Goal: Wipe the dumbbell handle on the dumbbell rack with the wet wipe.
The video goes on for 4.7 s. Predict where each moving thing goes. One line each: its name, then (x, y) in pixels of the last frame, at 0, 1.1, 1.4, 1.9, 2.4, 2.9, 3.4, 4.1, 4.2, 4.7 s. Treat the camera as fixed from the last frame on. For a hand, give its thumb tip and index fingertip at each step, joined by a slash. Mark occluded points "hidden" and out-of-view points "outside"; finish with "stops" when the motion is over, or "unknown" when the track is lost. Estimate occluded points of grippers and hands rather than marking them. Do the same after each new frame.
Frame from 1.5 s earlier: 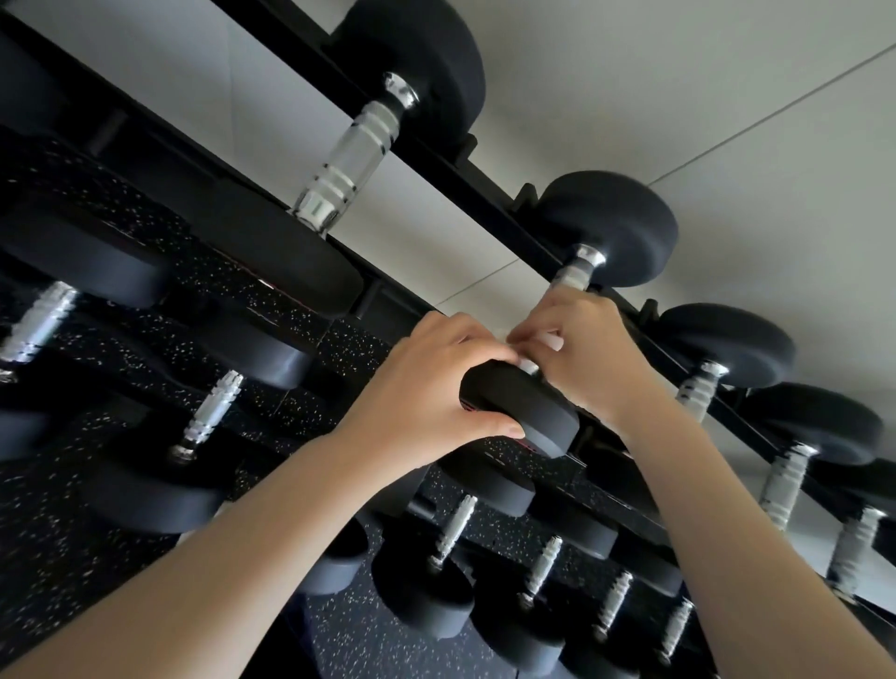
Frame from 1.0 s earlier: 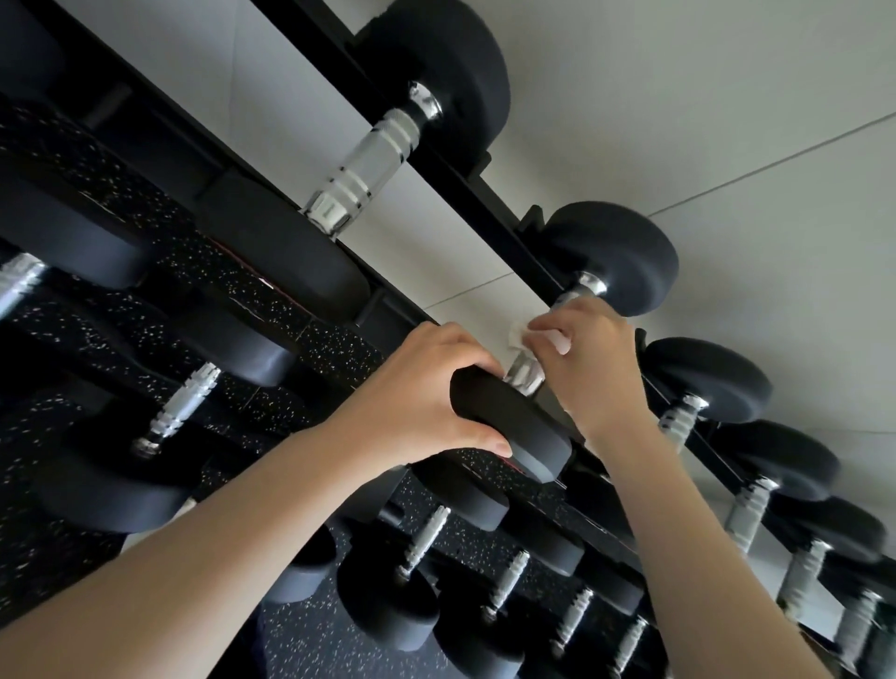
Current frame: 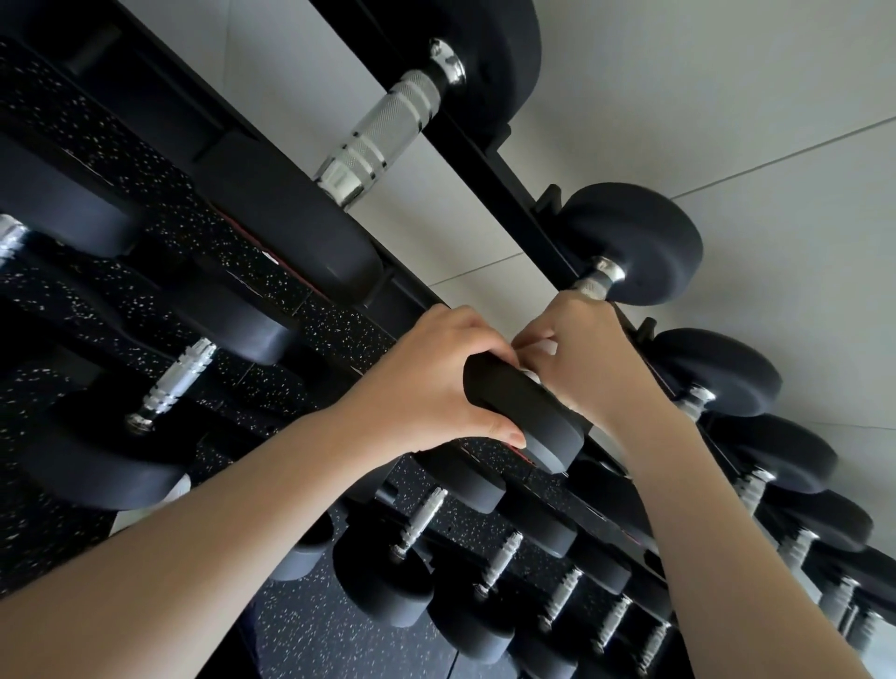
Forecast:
white wet wipe: (543, 347) (556, 340) (552, 385) (636, 414) (735, 458) (702, 410) (706, 396) (664, 496) (666, 498) (664, 479)
left hand: (529, 442)/(525, 366) (532, 440)/(530, 365) (532, 440)/(532, 366) (620, 476)/(595, 402) (699, 539)/(690, 482) (703, 543)/(672, 503) (713, 549)/(672, 505) stops
right hand: (534, 342)/(507, 355) (556, 338)/(556, 330) (547, 388)/(553, 385) (641, 400)/(652, 399) (742, 449)/(751, 448) (707, 412)/(710, 408) (710, 406)/(711, 398) (657, 494)/(676, 500) (661, 497)/(679, 503) (658, 478)/(672, 479)

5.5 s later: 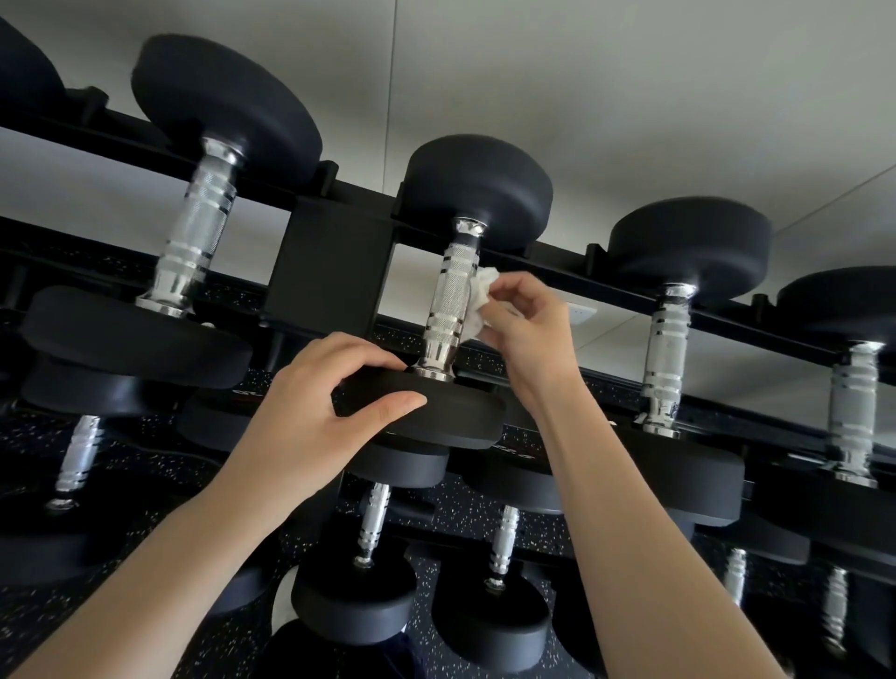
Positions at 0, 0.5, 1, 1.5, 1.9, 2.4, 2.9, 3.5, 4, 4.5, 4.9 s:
white wet wipe: (480, 301) (476, 294) (476, 276) (479, 261) (464, 334) (453, 361) (432, 361) (451, 246) (433, 282) (419, 329) (435, 251)
right hand: (476, 307)/(480, 293) (476, 296)/(462, 283) (471, 294)/(477, 282) (477, 263)/(487, 269) (465, 328)/(477, 331) (450, 362)/(458, 354) (441, 360)/(429, 354) (451, 239)/(449, 231) (424, 287)/(411, 290) (409, 338)/(399, 352) (439, 241)/(435, 241)

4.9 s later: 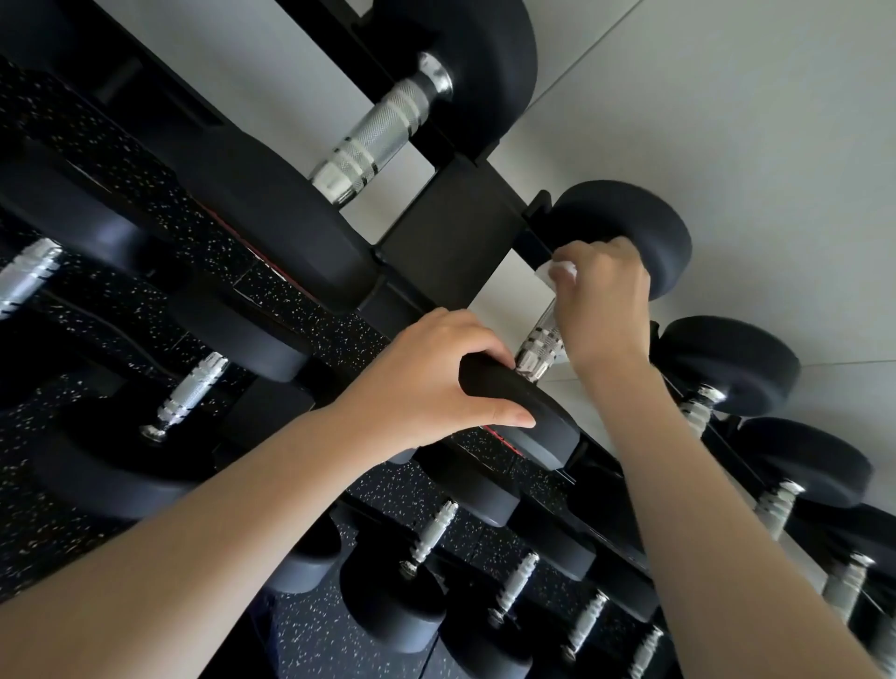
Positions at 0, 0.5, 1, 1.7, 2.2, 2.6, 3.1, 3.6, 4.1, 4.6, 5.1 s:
white wet wipe: (560, 272) (557, 278) (732, 388) (768, 486) (727, 413) (672, 489) (675, 497) (678, 465) (711, 414) (697, 408) (681, 436)
left hand: (536, 414)/(520, 368) (537, 414)/(521, 371) (684, 483)/(668, 421) (716, 582)/(701, 510) (704, 577)/(693, 513) (718, 586)/(694, 518) stops
right hand: (573, 266)/(562, 262) (569, 267)/(561, 256) (747, 383)/(750, 373) (777, 484)/(781, 476) (726, 418)/(737, 413) (672, 487)/(679, 482) (669, 496)/(684, 497) (676, 466)/(683, 462) (706, 420)/(712, 422) (704, 408)/(681, 399) (685, 438)/(660, 423)

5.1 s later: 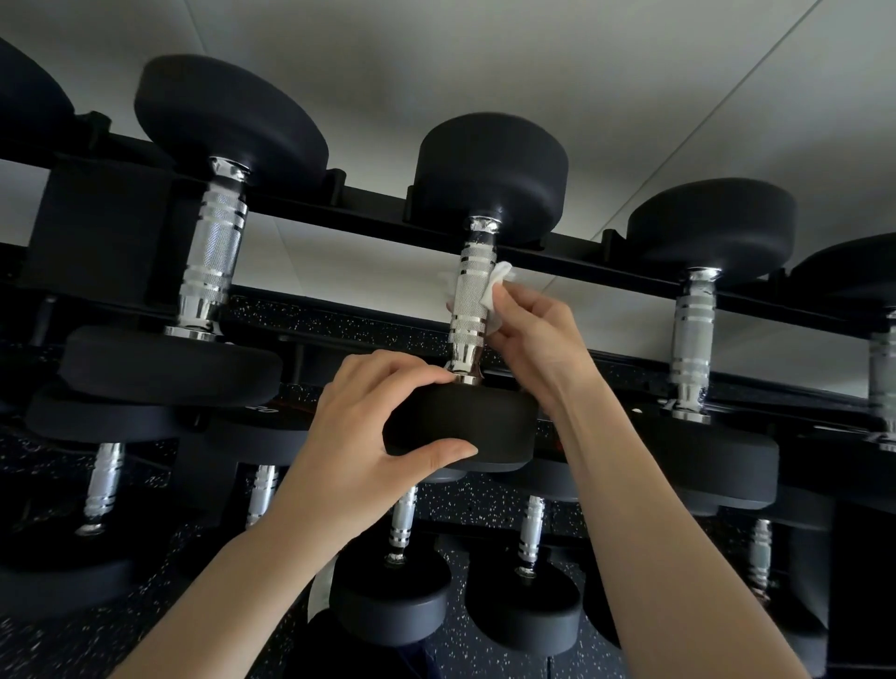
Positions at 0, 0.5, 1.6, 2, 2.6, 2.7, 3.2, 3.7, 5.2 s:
white wet wipe: (494, 291) (490, 322) (477, 346) (459, 315) (459, 267) (459, 290) (460, 311) (467, 247) (725, 283)
left hand: (475, 438)/(460, 375) (473, 442)/(460, 375) (461, 447)/(444, 370) (456, 445)/(443, 371) (452, 439)/(440, 374) (450, 441)/(440, 372) (452, 439)/(442, 370) (443, 439)/(442, 373) (766, 466)/(711, 421)
right hand: (490, 291)/(469, 291) (485, 322)/(475, 319) (444, 352)/(430, 348) (443, 315)/(440, 312) (446, 255)/(454, 251) (439, 285)/(446, 281) (438, 320)/(440, 321) (458, 246)/(462, 231) (728, 278)/(733, 277)

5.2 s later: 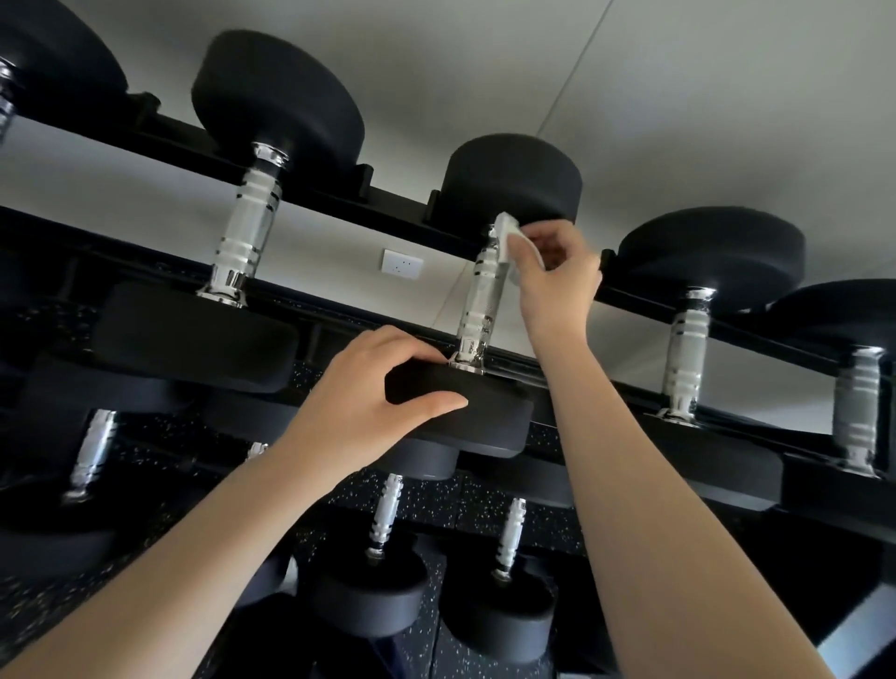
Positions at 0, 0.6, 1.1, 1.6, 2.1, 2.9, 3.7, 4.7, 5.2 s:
white wet wipe: (512, 241) (472, 359) (489, 336) (504, 313) (510, 276) (496, 345) (463, 349) (472, 270) (463, 328)
right hand: (516, 236)/(517, 234) (467, 358)/(468, 351) (489, 334)/(496, 328) (505, 309)/(509, 301) (505, 273)/(510, 269) (484, 343)/(502, 351) (457, 348)/(454, 338) (460, 260)/(465, 249) (446, 330)/(443, 335)

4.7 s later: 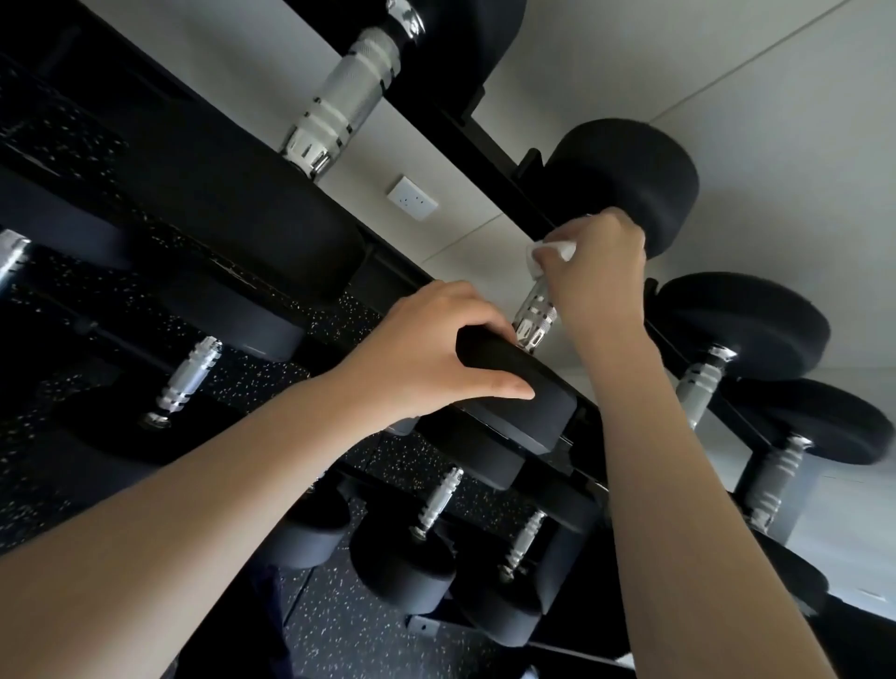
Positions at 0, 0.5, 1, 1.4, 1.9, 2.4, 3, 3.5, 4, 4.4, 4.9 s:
white wet wipe: (552, 253) (529, 310) (581, 238) (602, 295) (749, 405) (785, 449) (712, 381) (681, 451) (722, 373) (693, 409) (690, 412)
left hand: (535, 383)/(525, 343) (535, 383)/(532, 341) (534, 381)/(530, 338) (529, 385)/(526, 343) (648, 459)/(637, 397) (748, 533)/(695, 455) (728, 534)/(687, 462) (724, 533)/(690, 467) stops
right hand: (547, 239)/(552, 228) (512, 306)/(501, 309) (580, 235)/(585, 225) (599, 285)/(603, 273) (749, 405)/(762, 394) (794, 449)/(795, 439) (714, 383)/(722, 375) (682, 450)/(695, 450) (719, 377)/(727, 373) (696, 407)/(696, 402) (689, 410)/(692, 405)

